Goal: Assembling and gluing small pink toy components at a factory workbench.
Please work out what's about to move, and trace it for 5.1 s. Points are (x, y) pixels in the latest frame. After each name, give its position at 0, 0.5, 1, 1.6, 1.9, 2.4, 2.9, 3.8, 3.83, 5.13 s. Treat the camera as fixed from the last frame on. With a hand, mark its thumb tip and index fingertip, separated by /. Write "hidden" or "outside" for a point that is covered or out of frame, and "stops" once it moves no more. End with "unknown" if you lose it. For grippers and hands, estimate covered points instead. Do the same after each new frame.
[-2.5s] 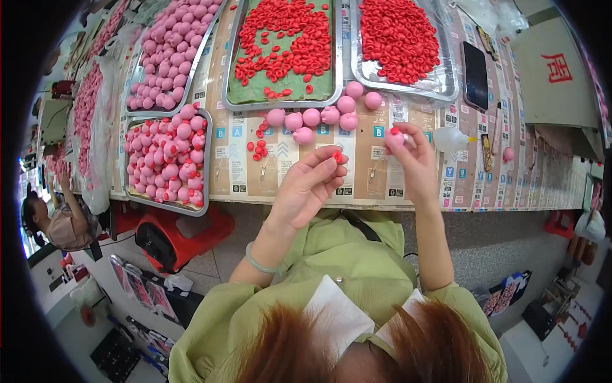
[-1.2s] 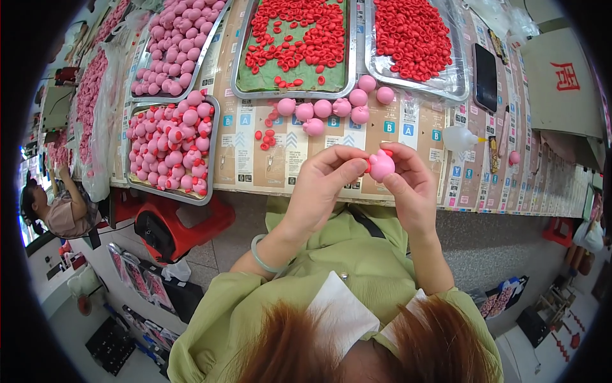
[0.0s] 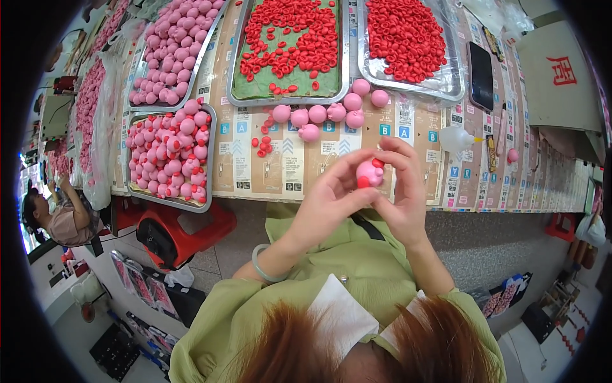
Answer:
pink toy body: (369, 173) (356, 172) (184, 159) (182, 181) hidden hidden hidden hidden hidden hidden
white glue bottle with yellow tip: (454, 139) (454, 139) (454, 139) (454, 139) (454, 139) (456, 138) (463, 151) (412, 170) (410, 171) (403, 180)
left hand: (372, 179)/(381, 164) (368, 189)/(356, 154) (198, 158)/(179, 157) (194, 174)/(172, 167) (210, 173)/(204, 166) (266, 152)/(261, 146) (272, 81)/(270, 79) (317, 152)/(327, 135) (316, 152)/(326, 135) (318, 154)/(334, 147)
right hand: (370, 184)/(382, 152) (377, 181)/(366, 150) (410, 169)/(405, 148) (426, 169)/(425, 149) (472, 176)/(489, 169) (449, 141)/(466, 130) (454, 152)/(464, 143) (418, 183)/(412, 147) (416, 184)/(411, 149) (389, 196)/(415, 168)

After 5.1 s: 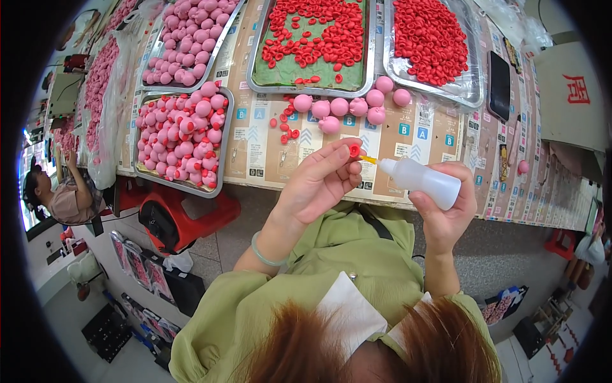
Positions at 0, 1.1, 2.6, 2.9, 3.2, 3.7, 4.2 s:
pink toy body: (376, 115) (379, 114) (391, 170) (385, 171) (385, 172) (386, 174) (383, 166)
white glue bottle with yellow tip: (425, 181) (467, 145) stops
small red toy foot: (354, 150) (346, 143) (380, 165) (372, 169) (373, 170) (374, 172) (370, 165)
left hand: (340, 148)/(356, 142) (332, 148)/(344, 137) (373, 166)/(379, 152) (359, 154)/(392, 168) (362, 157)/(393, 170) (363, 158)/(393, 172) (353, 156)/(379, 164)
right hand: (409, 196)/(436, 170) (376, 119)/(393, 99) (384, 187)/(395, 157) (382, 187)/(393, 160) (384, 188)/(394, 161) (385, 187)/(396, 164) (382, 178)/(389, 153)

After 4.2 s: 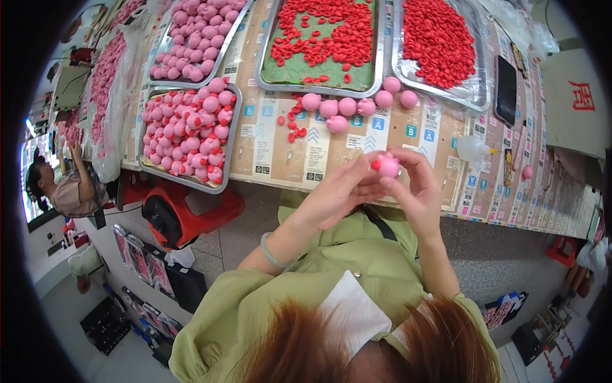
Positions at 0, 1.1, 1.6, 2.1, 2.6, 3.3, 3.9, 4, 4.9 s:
pink toy body: (388, 167) (406, 147) (406, 147) (406, 147) (406, 147) (406, 147) (400, 160) (402, 164) (396, 171)
white glue bottle with yellow tip: (471, 148) (476, 149) (442, 180) (431, 182) (429, 187) (467, 145) stops
small red toy foot: (376, 165) (396, 148) (396, 148) (396, 148) (396, 148) (396, 148) (408, 152) (410, 155) (402, 159)
small red toy foot: hidden hidden (361, 151) (362, 154) (361, 153) (344, 144) (373, 155) (377, 156) (382, 170)
left hand: (359, 156)/(385, 164) (335, 149)/(342, 139) (348, 148)/(361, 137) (348, 151)/(365, 143) (347, 151)/(362, 141) (336, 147)/(345, 133) (367, 160)/(373, 146) (372, 163)/(377, 149) (376, 163)/(398, 168)
right hand: (388, 179)/(395, 153) (474, 155)/(482, 142) (430, 195)/(452, 169) (418, 196)/(442, 172) (412, 200)/(440, 177) (466, 156)/(486, 151) (408, 166)/(403, 140) (403, 171)/(402, 143) (397, 179)/(405, 152)

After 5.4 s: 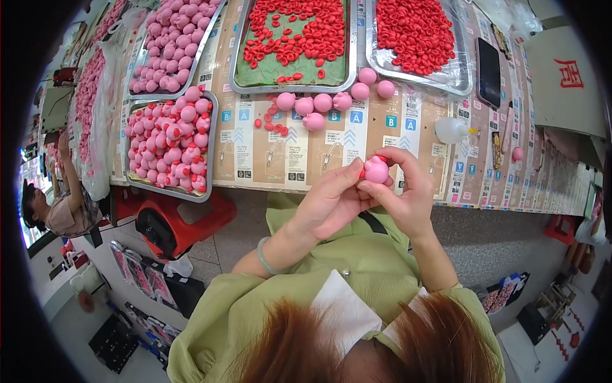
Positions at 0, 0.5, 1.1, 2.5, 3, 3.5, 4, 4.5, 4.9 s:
pink toy body: (376, 170) (376, 173) (376, 184) (371, 171) (376, 175) (205, 136) (133, 146) hidden hidden
pink toy with red feet: hidden hidden hidden hidden hidden hidden hidden (275, 122) (301, 132)
small red toy foot: (382, 159) (381, 161) (382, 172) (382, 164) (386, 162) hidden hidden hidden hidden
small red toy foot: (362, 173) (362, 174) (362, 187) (358, 178) (361, 172) hidden hidden hidden hidden
left hand: (351, 158)/(382, 164) (354, 159)/(381, 168) (353, 172)/(383, 171) (356, 179)/(370, 150) (350, 167)/(384, 167) (220, 138)/(206, 121) (144, 134)/(137, 131) (235, 74)/(234, 67) (303, 139)/(296, 122)
right hand: (366, 183)/(381, 155) (366, 185)/(380, 159) (364, 197)/(381, 165) (376, 190)/(385, 153) (372, 195)/(385, 157) (388, 177)/(393, 143) (429, 165)/(434, 144) (453, 142)/(484, 131) (453, 143)/(483, 137)

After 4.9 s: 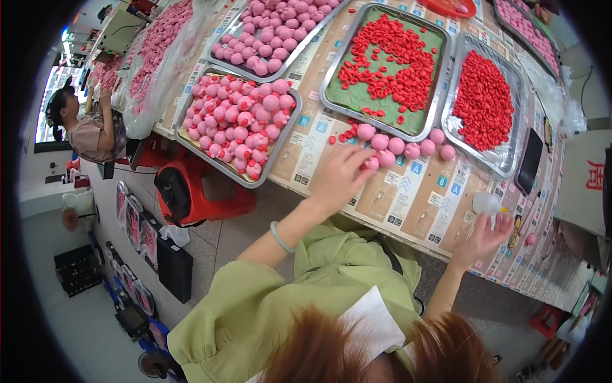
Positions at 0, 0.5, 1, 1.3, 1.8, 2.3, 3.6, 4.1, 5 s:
pink toy body: (447, 152) (447, 152) (447, 152) (447, 152) (447, 152) (447, 152) (447, 152) (447, 152) (436, 205)
pink toy with red feet: (370, 164) (223, 96) hidden hidden hidden hidden hidden hidden hidden
white glue bottle with yellow tip: (486, 203) (486, 203) (486, 203) (490, 204) (464, 216) (477, 231) (482, 231) (496, 210) (498, 209)
small red toy foot: hidden hidden hidden hidden (406, 178) (403, 187) (399, 185) (380, 170) (417, 197)
left hand: (370, 170)/(370, 154) (234, 100)/(221, 89) (367, 95)/(365, 85) (374, 91)/(372, 84) (405, 178)/(410, 169) (400, 184)/(410, 174) (392, 180)/(405, 177) (378, 172)/(387, 162) (416, 203)/(421, 190)
right hand: (486, 216)/(510, 219) (480, 227)/(503, 225) (486, 212)/(512, 212) (483, 202)/(499, 194) (450, 227)/(467, 204) (457, 240)/(487, 226) (466, 238)/(489, 226) (482, 209)/(503, 209) (434, 217)/(445, 192)

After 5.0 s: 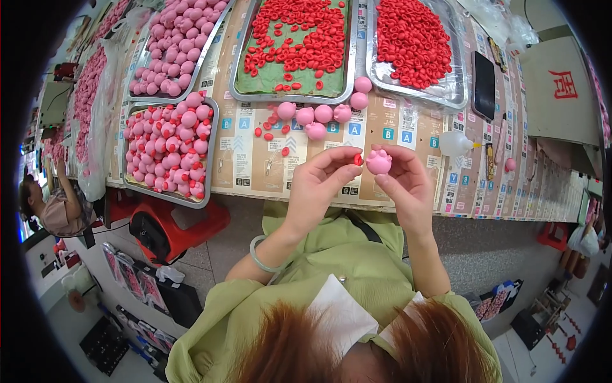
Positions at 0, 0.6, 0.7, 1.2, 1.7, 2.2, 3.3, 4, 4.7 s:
pink toy body: (379, 162) (376, 171) (374, 173) (372, 186) (366, 179) (388, 154) (386, 133) stops
white glue bottle with yellow tip: (454, 144) (454, 144) (454, 144) (454, 144) (454, 144) (454, 144) (420, 184) (408, 186) (446, 139)
small red toy foot: (359, 160) (363, 168) (360, 170) (363, 181) (374, 194) (389, 151) (379, 127) stops
small red toy foot: (285, 151) (285, 151) (285, 151) (285, 151) (285, 151) hidden (344, 156) (342, 157) (331, 153)
left hand: (355, 168)/(358, 152) (357, 177)/(359, 160) (357, 178)/(358, 156) (354, 181)/(383, 180) (375, 200)/(364, 160) (293, 156)/(287, 148) (332, 156)/(345, 146) (329, 157)/(340, 147) (322, 158)/(329, 141)
right hand: (381, 176)/(387, 145) (370, 189)/(376, 159) (373, 187)/(380, 160) (371, 199)/(379, 171) (368, 194)/(377, 169) (386, 159)/(394, 144) (405, 195)/(429, 171) (395, 196)/(418, 177) (442, 143)/(460, 136)

